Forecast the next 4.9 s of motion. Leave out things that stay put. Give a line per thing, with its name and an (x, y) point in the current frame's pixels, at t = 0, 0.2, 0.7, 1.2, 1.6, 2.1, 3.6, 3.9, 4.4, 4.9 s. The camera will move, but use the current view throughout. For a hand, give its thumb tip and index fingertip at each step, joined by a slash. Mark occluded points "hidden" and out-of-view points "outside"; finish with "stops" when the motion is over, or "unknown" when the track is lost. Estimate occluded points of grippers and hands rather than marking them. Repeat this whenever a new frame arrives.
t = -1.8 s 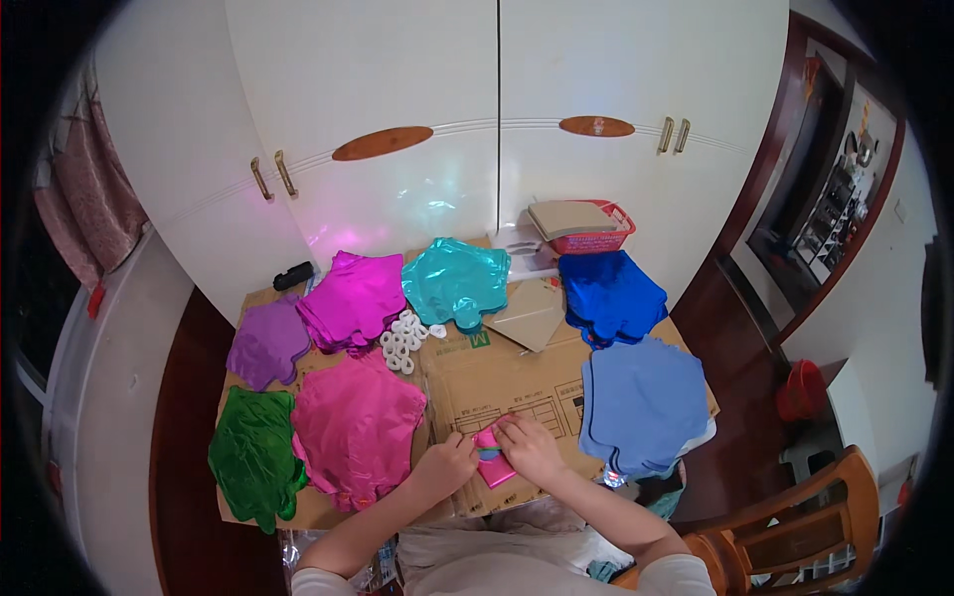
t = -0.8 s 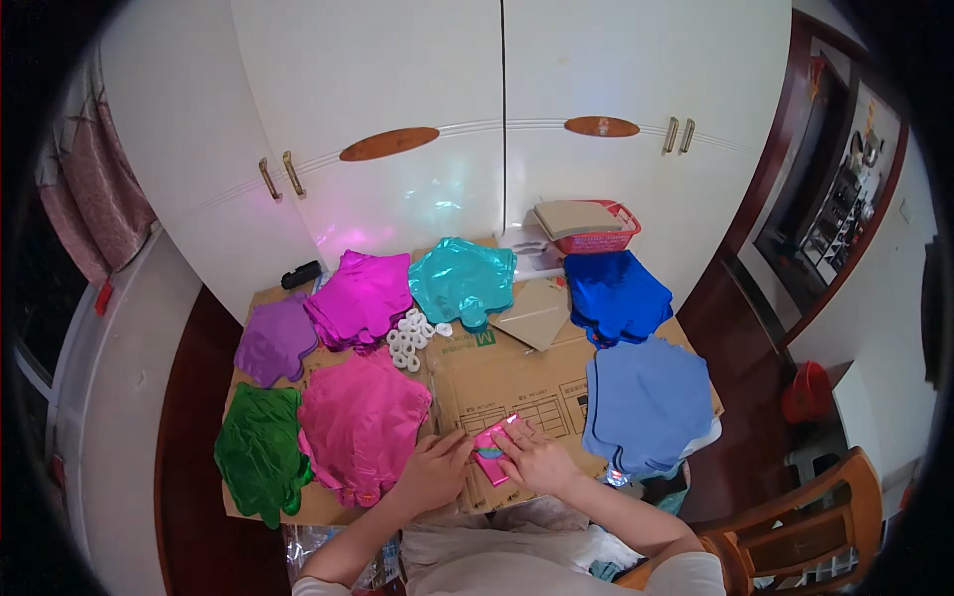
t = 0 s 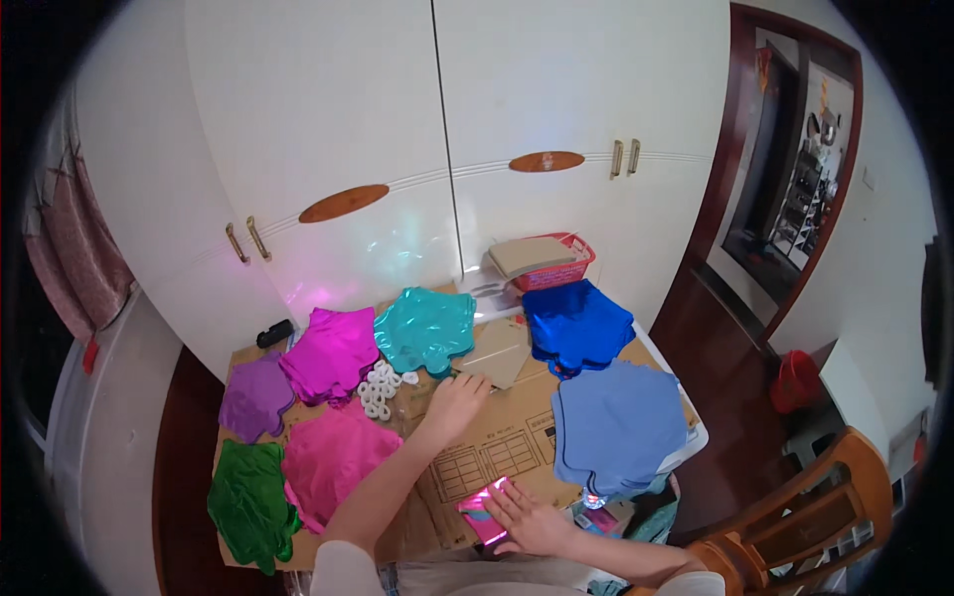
folded pink foil balloon: (489, 511) (501, 523) (525, 438) (469, 470) (474, 477) (480, 479) (487, 479) (488, 477) (487, 478) (475, 487)
brown backing card with blue barcode flap: (496, 353) (501, 351) (478, 427) (495, 452) (501, 456) (503, 455) (499, 470) (498, 468) (497, 468) (474, 473)
left hand: (480, 397)/(484, 388) (483, 379)/(484, 376) (446, 447)/(453, 442) (455, 508)/(451, 495) (461, 513)/(454, 499) (471, 520)/(467, 504) (463, 519)/(480, 504) (465, 508)/(477, 496) (468, 508)/(476, 496) (487, 526)/(485, 518)
right hand: (496, 542)/(491, 498) (519, 534)/(504, 512) (529, 434)/(522, 430) (472, 470)/(466, 456) (483, 475)/(481, 456) (487, 481)/(492, 455) (515, 495)/(481, 457) (515, 497)/(479, 460) (516, 496)/(478, 462) (500, 326)/(495, 323)

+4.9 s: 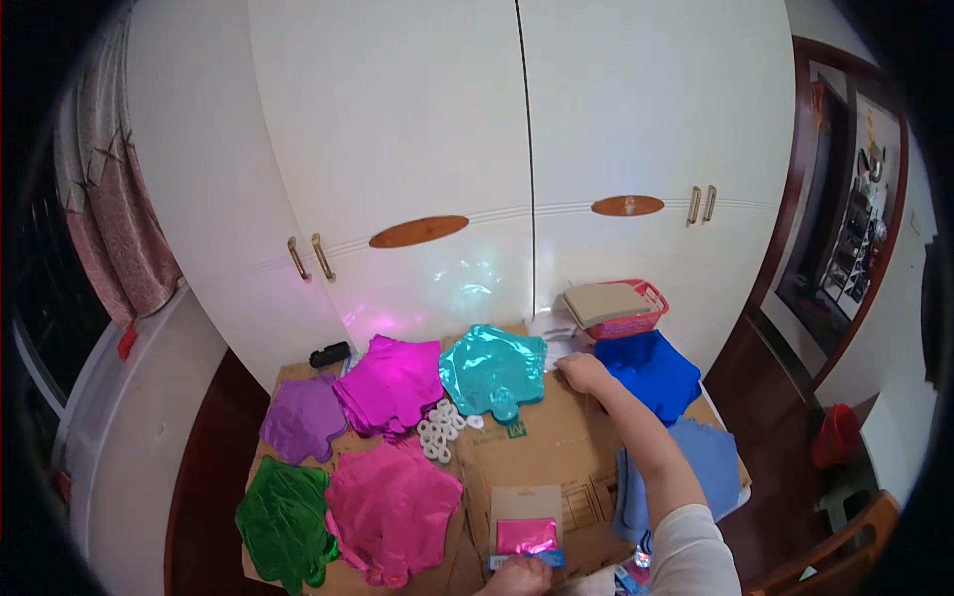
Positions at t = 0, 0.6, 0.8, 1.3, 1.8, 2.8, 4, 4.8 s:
folded pink foil balloon: (526, 536) (527, 537) (527, 537) (527, 537) (526, 536) (527, 533) (541, 527) (526, 496)
brown backing card with blue barcode flap: (526, 521) (527, 523) (527, 522) (528, 522) (525, 521) (525, 520) (543, 514) (530, 487)
clear plastic bag: (558, 349) (555, 369) (563, 382) (571, 385) (561, 396) (573, 416) (554, 447) (536, 469)
left hand: (531, 575)/(532, 567) (538, 583)/(536, 572) (542, 579)/(538, 570) (540, 578)/(536, 572) (536, 575)/(534, 570) (529, 570)/(528, 567) (540, 564)/(540, 558) (529, 529)/(532, 522)
right hand: (567, 373)/(562, 369) (555, 398)/(548, 394) (555, 413)/(551, 407) (592, 400)/(580, 395) (538, 418)/(531, 412) (567, 446)/(578, 439) (544, 477)/(546, 472) (540, 489)/(536, 479)

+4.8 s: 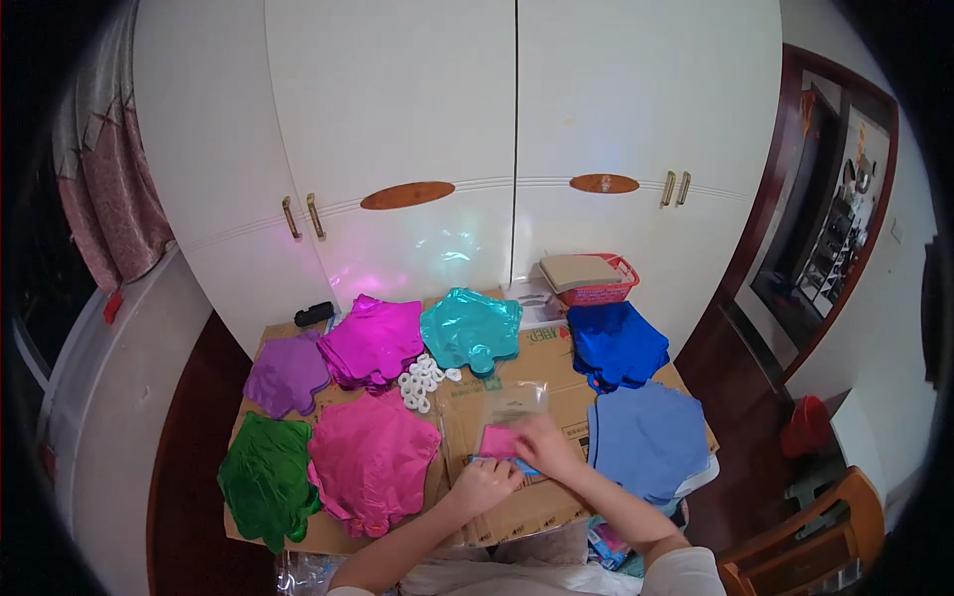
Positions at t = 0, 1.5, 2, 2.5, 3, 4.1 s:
clear plastic bag: (514, 417) (509, 417) (516, 409) (514, 413) (508, 415) (495, 414)
left hand: (506, 477)/(509, 470) (474, 458)/(468, 461) (490, 458)/(479, 456) (493, 457)/(483, 455) (466, 452)/(473, 466) (473, 462)/(467, 457)
right hand: (518, 437)/(513, 427) (529, 465)/(529, 454) (528, 458)/(531, 447) (519, 461)/(532, 450) (518, 466)/(523, 456) (510, 474)/(513, 462)

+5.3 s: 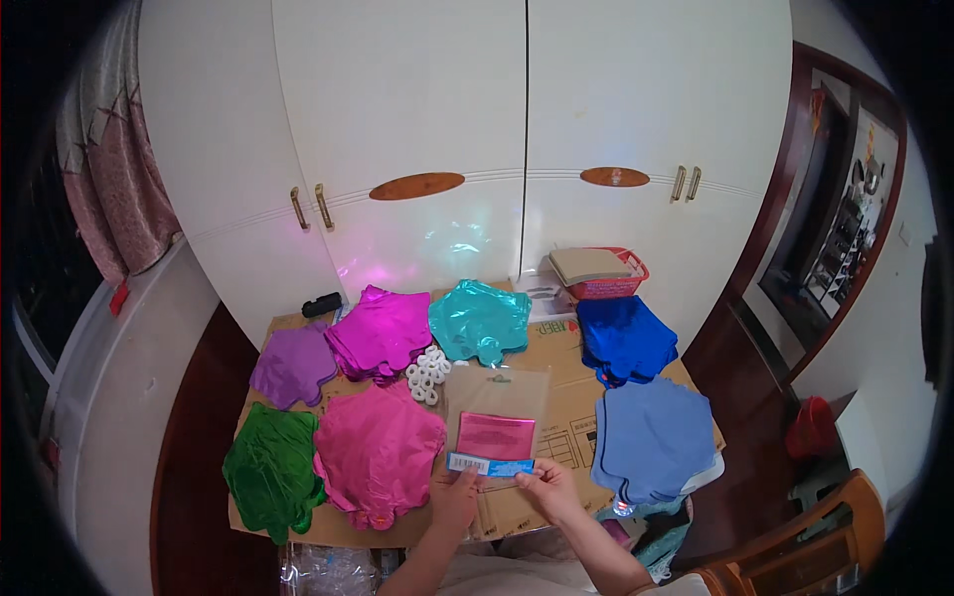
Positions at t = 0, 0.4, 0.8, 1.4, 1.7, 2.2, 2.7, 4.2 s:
folded pink foil balloon: (495, 437) (495, 446) (486, 480) (483, 493) (487, 493) (491, 488) (491, 476) (523, 453)
brown backing card with blue barcode flap: (496, 420) (498, 430) (500, 467) (496, 485) (501, 483) (503, 477) (504, 464) (522, 442)
clear plastic bag: (496, 417) (498, 428) (500, 467) (496, 485) (501, 483) (503, 477) (504, 464) (522, 447)
left hand: (473, 468)/(469, 457) (482, 475)/(472, 455) (459, 498)/(454, 479) (454, 499)/(455, 490) (462, 497)/(462, 488) (461, 498)/(462, 483) (461, 491)/(460, 480) (509, 496)/(512, 483)
right hand: (519, 476)/(520, 472) (511, 490)/(510, 480) (552, 448)/(544, 442) (552, 478)/(551, 469) (554, 487)/(547, 469) (559, 469)/(541, 464) (549, 447)/(545, 441) (529, 418)/(527, 408)

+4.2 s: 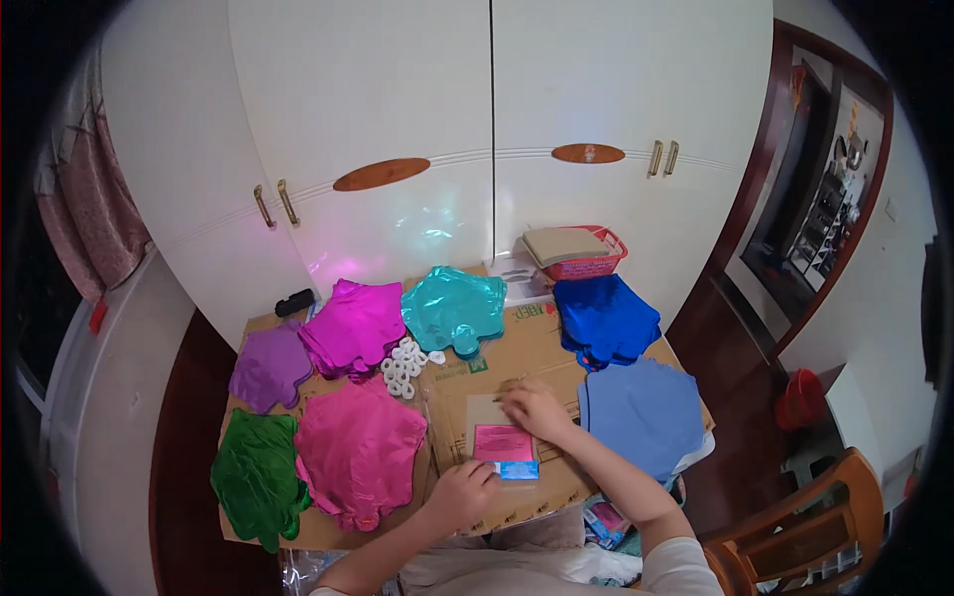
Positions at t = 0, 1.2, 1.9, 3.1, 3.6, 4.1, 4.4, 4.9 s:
folded pink foil balloon: (504, 444) (502, 442) (496, 444) (501, 446) (499, 446) (498, 448) (499, 449) (501, 475)
brown backing card with blue barcode flap: (502, 434) (501, 431) (504, 430) (501, 437) (499, 437) (497, 438) (497, 439) (498, 464)
clear plastic bag: (502, 438) (501, 434) (503, 435) (501, 440) (499, 440) (497, 442) (496, 442) (498, 468)
left hand: (492, 489)/(494, 477) (489, 486)/(490, 475) (483, 393)/(476, 392) (476, 487)/(468, 487) (465, 478)/(461, 476) (527, 501)/(527, 495) (529, 498)/(529, 495) (444, 531)/(438, 515)
right hand: (508, 408)/(505, 397) (490, 367)/(488, 364) (501, 455)/(498, 440) (500, 481)/(491, 463) (515, 469)/(495, 451) (517, 470)/(497, 452) (517, 472)/(497, 453) (529, 491)/(507, 484)

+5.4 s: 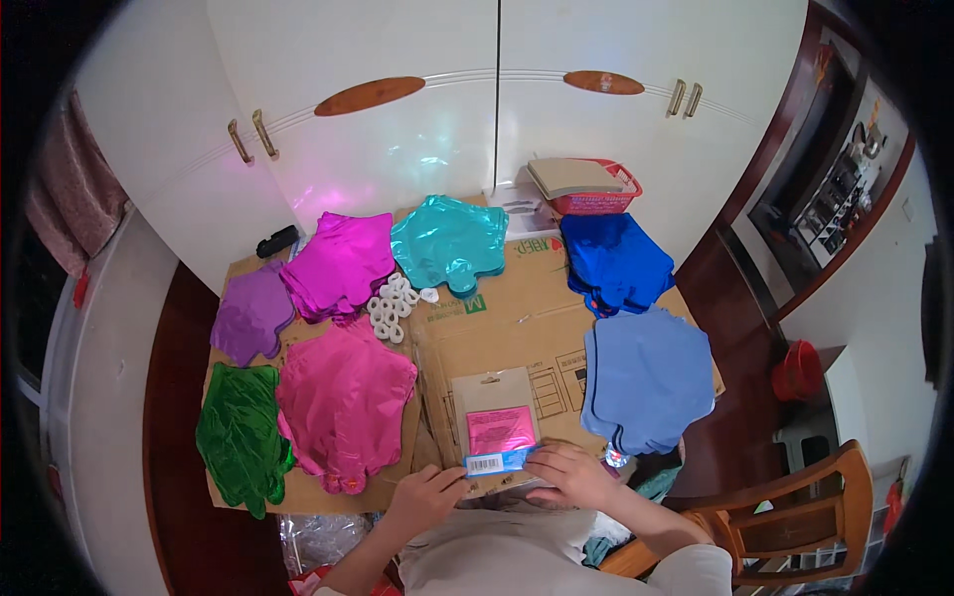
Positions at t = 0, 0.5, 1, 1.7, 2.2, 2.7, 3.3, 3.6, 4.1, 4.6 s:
folded pink foil balloon: (501, 431) (497, 440) (498, 437) (516, 470) (569, 506) (612, 478) stops
brown backing card with blue barcode flap: (496, 417) (493, 426) (494, 424) (517, 458) (567, 493) (623, 476) stops
clear plastic bag: (496, 422) (492, 429) (494, 427) (516, 459) (566, 494) (620, 477) stops
stack of printed backing cards: (574, 176) (574, 176) (574, 176) (574, 176) (574, 176) (574, 176) (574, 176) (572, 174) (564, 152) (491, 299)
left hand: (461, 496)/(465, 483) (465, 499)/(464, 494) (482, 481)/(460, 471) (490, 497)/(467, 484) (519, 547)/(521, 524) (476, 527)/(481, 517) (310, 522)/(307, 517) (299, 532)/(297, 530) (277, 545)/(276, 546) (354, 421)/(338, 386)
right hand: (532, 494)/(529, 465) (537, 486)/(535, 477) (531, 466)/(551, 430) (526, 493)/(553, 452) (589, 525)/(583, 508) (614, 500)/(615, 496) (564, 242)/(564, 227) (548, 202)/(564, 181) (580, 161)/(581, 155) (566, 280)/(556, 272)

